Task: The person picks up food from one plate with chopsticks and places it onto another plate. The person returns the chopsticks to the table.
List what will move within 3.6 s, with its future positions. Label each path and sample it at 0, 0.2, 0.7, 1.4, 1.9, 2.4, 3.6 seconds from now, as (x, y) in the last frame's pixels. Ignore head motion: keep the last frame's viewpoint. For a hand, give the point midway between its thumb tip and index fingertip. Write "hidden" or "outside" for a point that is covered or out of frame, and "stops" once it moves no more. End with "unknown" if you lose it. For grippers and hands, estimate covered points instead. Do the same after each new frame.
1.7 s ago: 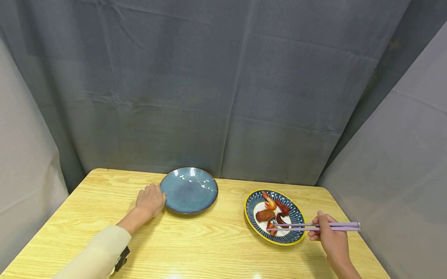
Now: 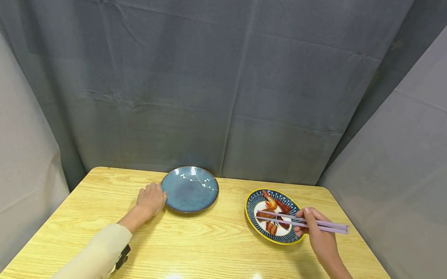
pair of lavender chopsticks: (303, 222) (298, 222) (273, 229) (257, 243) (244, 251) (235, 248) (233, 251)
right hand: (305, 210) (295, 210) (273, 225) (253, 240) (250, 257) (245, 271) (246, 274)

